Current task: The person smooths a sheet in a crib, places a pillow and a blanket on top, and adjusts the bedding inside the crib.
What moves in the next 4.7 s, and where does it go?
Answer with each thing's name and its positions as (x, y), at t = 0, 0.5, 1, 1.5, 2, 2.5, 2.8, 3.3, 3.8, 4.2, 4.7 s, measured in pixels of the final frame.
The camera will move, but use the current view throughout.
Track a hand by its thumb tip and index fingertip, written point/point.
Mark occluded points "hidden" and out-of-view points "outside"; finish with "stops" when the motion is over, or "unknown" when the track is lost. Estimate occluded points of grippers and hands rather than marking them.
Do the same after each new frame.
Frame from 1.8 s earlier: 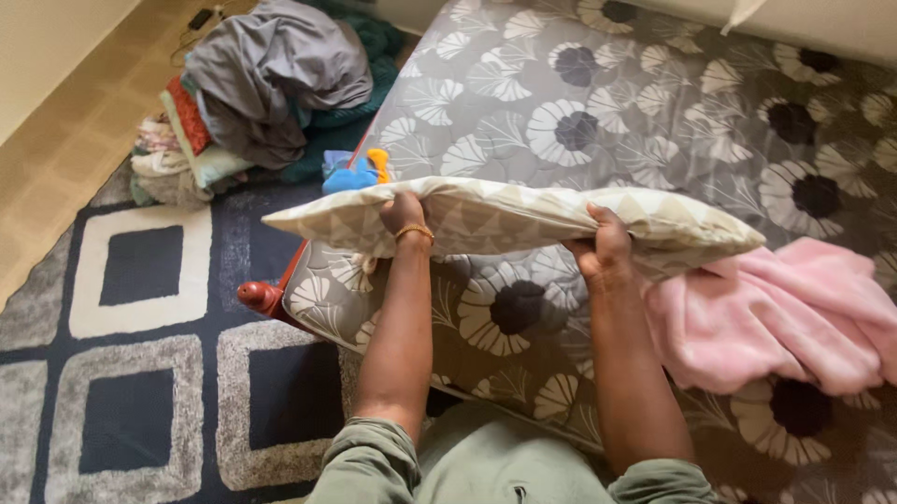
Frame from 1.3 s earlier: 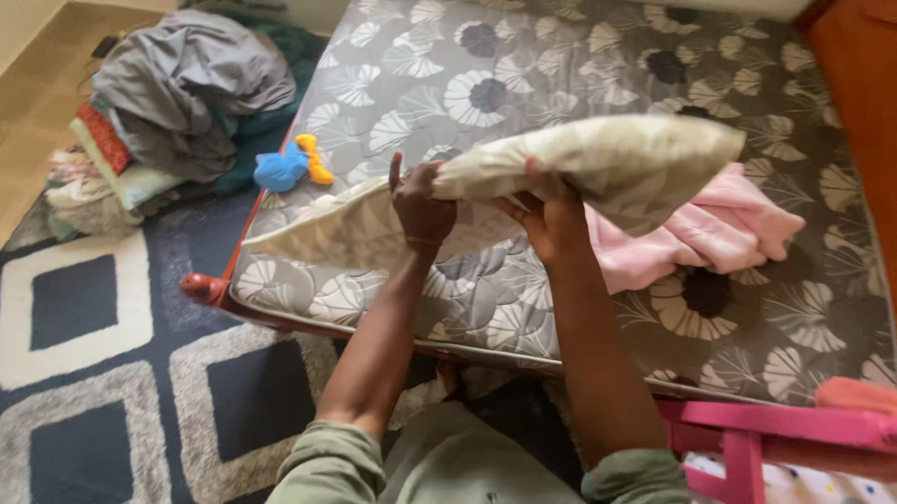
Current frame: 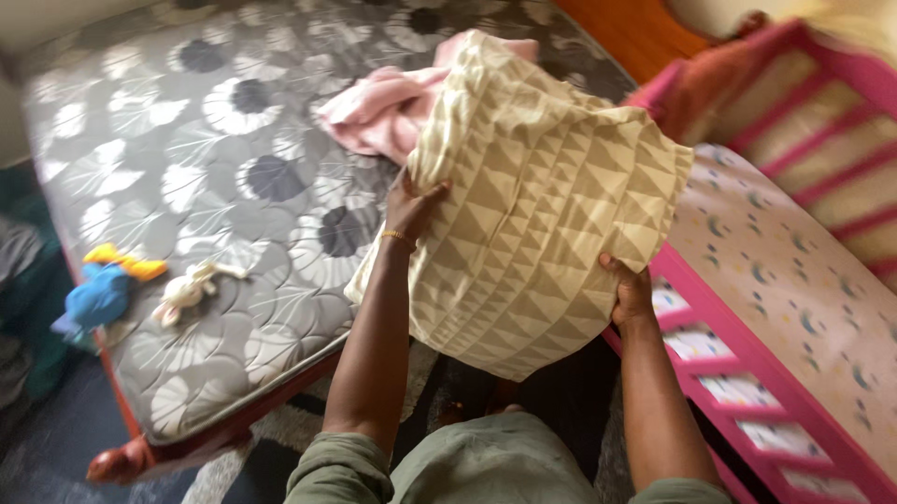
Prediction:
beige triangle-patterned pillow: (526, 213) (705, 253) (781, 303) (790, 206) (778, 186) (716, 192) (705, 204) stops
coral orange knitted cloth: (708, 84) (708, 84) (708, 84) (708, 84) (708, 84) (708, 84) (776, 36) outside outside (688, 10) (366, 59)
left hand: (447, 181)/(433, 156) (630, 236)/(635, 175) (778, 246)/(769, 200) (792, 156)/(800, 114) (775, 114)/(784, 84) (755, 99)/(767, 59) (722, 82)/(719, 49) (755, 53)/(746, 40) (739, 51)/(717, 30) (586, 33)/(584, 43) (339, 84)/(350, 81)
right hand: (605, 261)/(615, 233) (782, 341)/(813, 326) outside outside (866, 222)/(888, 221) (791, 202)/(807, 220) (737, 148)/(736, 151) (705, 135)/(723, 121) (722, 40)/(726, 22) (637, 23)/(631, 6) (404, 72)/(399, 58)

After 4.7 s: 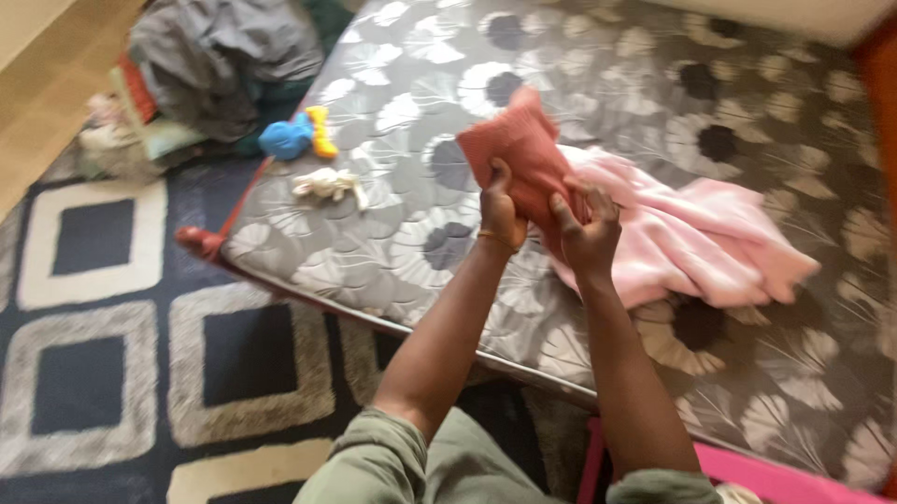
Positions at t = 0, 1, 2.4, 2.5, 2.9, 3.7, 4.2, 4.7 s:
coral orange knitted cloth: (521, 161) (443, 145) stops
left hand: (497, 155)/(524, 155) (683, 175)/(688, 183) outside outside outside outside outside outside
right hand: (558, 196)/(570, 179) (691, 205)/(694, 202) outside outside outside outside outside outside

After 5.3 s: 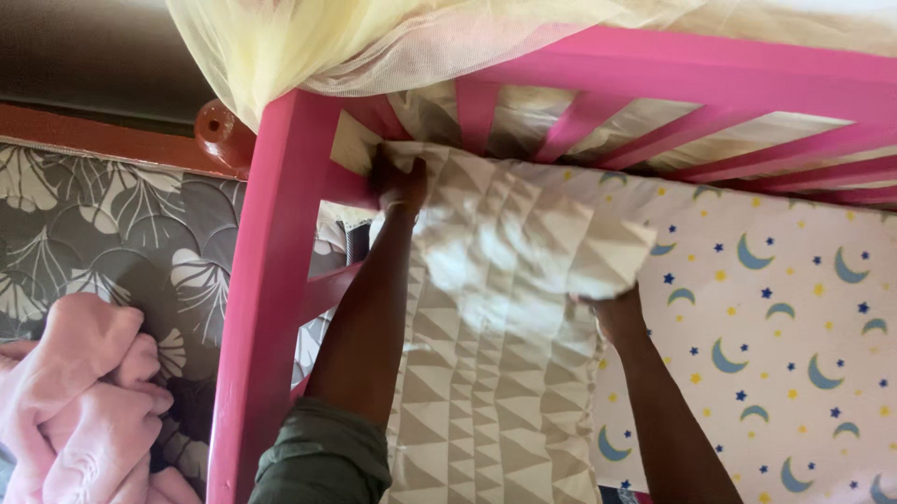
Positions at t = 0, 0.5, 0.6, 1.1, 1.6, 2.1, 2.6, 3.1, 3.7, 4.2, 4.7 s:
beige triangle-patterned pillow: (498, 329) (514, 320) (513, 312) (495, 284) (496, 282) (492, 303) (495, 323) (483, 318) (482, 313) (476, 296) (476, 296)
left hand: (422, 153)/(379, 140) (409, 106)/(394, 105) (398, 88)/(383, 84) (437, 180)/(412, 144) (423, 352)/(427, 335) (395, 443)/(360, 430) (380, 465)/(372, 453) (389, 460)/(382, 435) (474, 495)/(441, 408) (493, 388)/(479, 355) (522, 397)/(514, 360)
right hand: (582, 289)/(595, 268) (621, 244)/(641, 221) (603, 225)/(636, 203) (567, 262)/(591, 256) (566, 374)/(596, 380) (540, 454)/(564, 420) (563, 449)/(579, 412) (530, 481)/(545, 444) (539, 461)/(557, 437) (556, 332)/(591, 299) (527, 253)/(548, 195)

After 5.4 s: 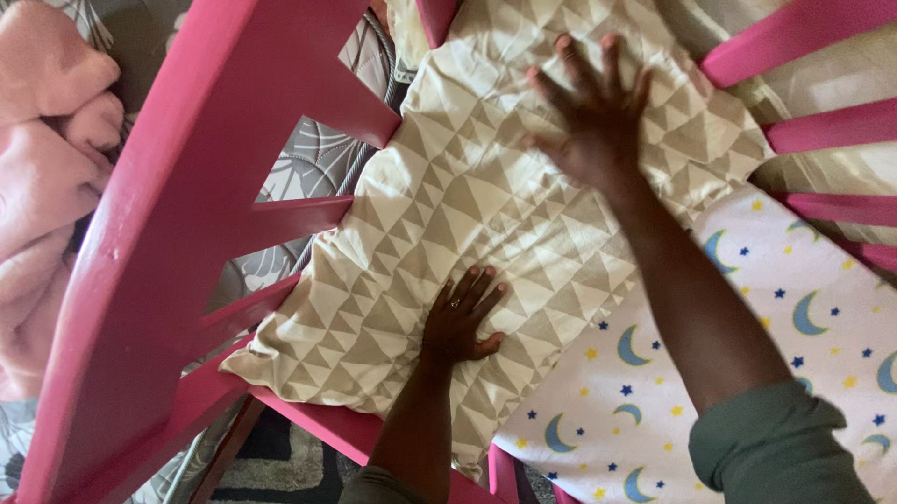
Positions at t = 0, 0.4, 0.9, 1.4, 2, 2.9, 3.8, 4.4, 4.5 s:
left hand: (501, 333)/(502, 285) (497, 332)/(501, 282) (498, 330)/(500, 282) (500, 332)/(502, 284) (497, 324)/(493, 279) (377, 279)/(374, 244) (454, 392)/(473, 295) (457, 377)/(479, 292) (456, 378)/(478, 291)
right hand: (537, 144)/(546, 74) (529, 132)/(535, 74) (494, 133)/(500, 81) (554, 187)/(590, 145) (519, 249)/(559, 229) (523, 249)/(559, 231) (516, 267)/(563, 239) (462, 360)/(491, 324) (463, 361)/(491, 324)

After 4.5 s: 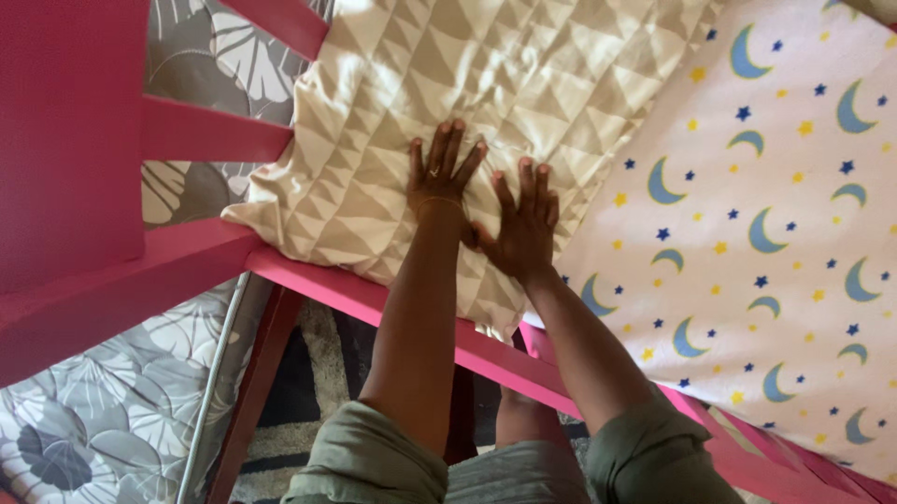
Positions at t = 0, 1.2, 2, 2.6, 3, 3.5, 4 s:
left hand: (471, 245)/(480, 140) (504, 110)/(475, 69) (488, 114)/(474, 98) stops
right hand: (475, 226)/(500, 172) (486, 108)/(520, 125) outside outside outside outside (526, 31)/outside

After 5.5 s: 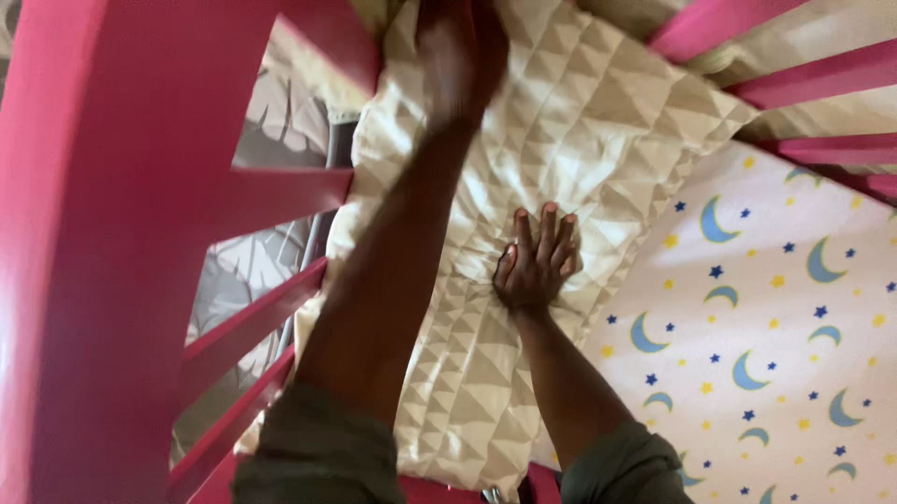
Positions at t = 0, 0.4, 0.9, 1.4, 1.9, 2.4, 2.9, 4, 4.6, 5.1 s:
right hand: (514, 244)/(524, 207) (513, 247)/(523, 211) (510, 250)/(521, 213) (611, 261)/(653, 249) (562, 280)/(589, 247) (511, 244)/(536, 205) (498, 247)/(517, 212) (535, 333)/(564, 313) (479, 351)/(507, 316) (477, 370)/(494, 328)

